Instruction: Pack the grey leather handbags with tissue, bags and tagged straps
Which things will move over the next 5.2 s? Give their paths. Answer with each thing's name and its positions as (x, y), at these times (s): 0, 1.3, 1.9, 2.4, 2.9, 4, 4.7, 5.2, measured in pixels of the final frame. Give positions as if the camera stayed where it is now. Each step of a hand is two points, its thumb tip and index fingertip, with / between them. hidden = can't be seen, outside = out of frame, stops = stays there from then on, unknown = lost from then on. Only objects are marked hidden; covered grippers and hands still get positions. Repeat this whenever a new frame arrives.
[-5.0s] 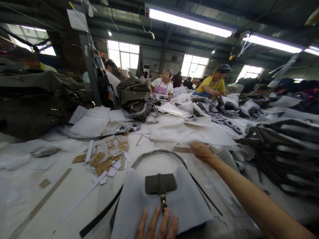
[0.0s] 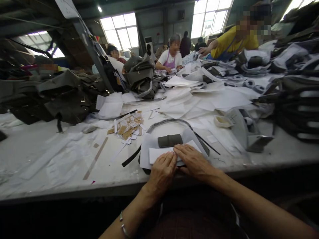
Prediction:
white rectangular foam pad: (173, 153) (171, 152) (171, 152) (171, 152) (171, 152) (176, 146) (169, 152) (165, 150)
white foam roll: hidden hidden hidden hidden (256, 178) (169, 166) (160, 164) (160, 164)
left hand: (175, 166)/(177, 155) (170, 160)/(175, 152) (171, 161)/(178, 152) (172, 161)/(176, 151) (172, 165)/(176, 152) (171, 158)/(178, 153) (168, 158)/(176, 152) (168, 160)/(173, 151)
right hand: (181, 166)/(173, 150) (174, 161)/(177, 150) outside unknown

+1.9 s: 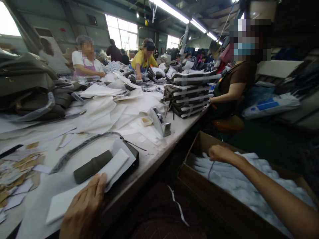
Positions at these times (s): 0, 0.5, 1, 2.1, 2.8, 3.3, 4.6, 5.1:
grey leather handbag with tissue under its flap: (96, 177) (96, 177) (96, 177) (100, 175) (92, 177) (87, 177) stops
white rectangular foam pad: (92, 186) (92, 186) (92, 186) (98, 173) (91, 185) (85, 187) (89, 185) (87, 183)
white foam roll: hidden hidden (159, 162) (96, 205) (79, 214) stops
left hand: (97, 195)/(105, 176) (100, 193)/(103, 177) (100, 199)/(103, 178) (92, 194)/(103, 179) (90, 196)/(102, 178) (91, 198)/(100, 179) (97, 196)/(102, 180) (92, 193)/(99, 178)

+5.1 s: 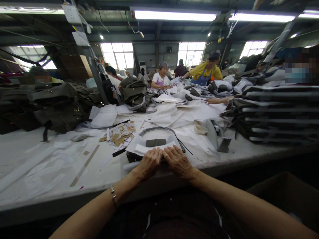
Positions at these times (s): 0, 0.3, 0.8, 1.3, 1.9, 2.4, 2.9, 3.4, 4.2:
long white tissue strip: hidden hidden hidden (204, 143) (200, 145) (197, 135) (196, 132) (171, 150) (168, 143)
right hand: (167, 157)/(163, 152) (165, 152)/(164, 153) (183, 141)/(179, 140) (199, 130)/(197, 130) (184, 132)/(184, 134) (185, 117)/(188, 118) (180, 106)/(177, 106) (160, 135)/(159, 127) (164, 139)/(158, 125)

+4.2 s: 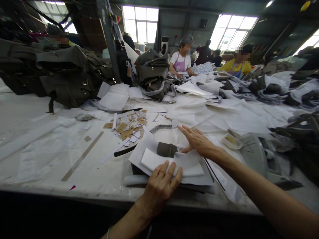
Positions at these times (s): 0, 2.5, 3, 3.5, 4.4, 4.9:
grey leather handbag with tissue under its flap: (169, 161) (166, 155) (163, 154) (165, 156) (171, 157) (171, 157)
white rectangular foam pad: (170, 166) (156, 155) (151, 157) (166, 160) (173, 164) (173, 164)
white foam roll: (167, 183) (160, 177) (158, 178) (164, 185) (171, 192) (171, 192)
long white tissue strip: (188, 156) (169, 152) (170, 151) (181, 162) (184, 168) (187, 169)
left hand: (175, 179)/(182, 170) (148, 169)/(163, 162) (149, 167)/(163, 157) (169, 171)/(184, 165) (172, 174)/(178, 163) (176, 175)/(181, 167)
right hand: (183, 148)/(179, 126) (180, 143)/(178, 146) unknown

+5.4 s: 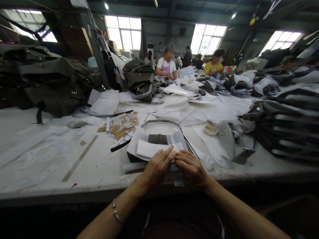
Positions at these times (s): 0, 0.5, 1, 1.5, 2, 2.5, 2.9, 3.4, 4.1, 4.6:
long white tissue strip: (175, 153) (177, 158) (176, 158) (178, 155) (178, 156) (182, 152) (178, 154) (178, 151) (180, 149) (176, 149)
left hand: (168, 161)/(175, 154) (168, 164)/(177, 158) (168, 164)/(176, 158) (171, 166)/(176, 162) (173, 168)/(175, 167) (175, 167)/(175, 166) (172, 164)/(177, 164) (172, 162)/(177, 162) (172, 166)/(177, 162) (174, 156)/(174, 159)
right hand: (181, 163)/(173, 163) (186, 188)/(180, 181) (183, 186)/(177, 188) (184, 177)/(178, 179) (184, 173)/(175, 169) (183, 173)/(177, 172) (183, 180)/(179, 179) (182, 179)/(179, 181) (181, 167)/(177, 169) (176, 149)/(178, 151)

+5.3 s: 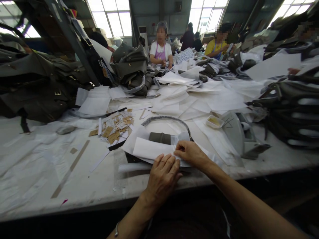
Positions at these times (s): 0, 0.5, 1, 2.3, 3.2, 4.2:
piece of clear tape: hidden hidden (251, 136) (171, 154) hidden hidden
left hand: (180, 172)/(181, 161) (180, 170)/(181, 161) (178, 168)/(181, 160) (176, 171)/(181, 160) (175, 170)/(179, 159) (143, 154)/(142, 149)
right hand: (177, 152)/(178, 154) (252, 133)/(252, 134) (252, 133)/(254, 138) (178, 160)/(177, 157) (173, 143)/(172, 136) (156, 169)/(149, 153)

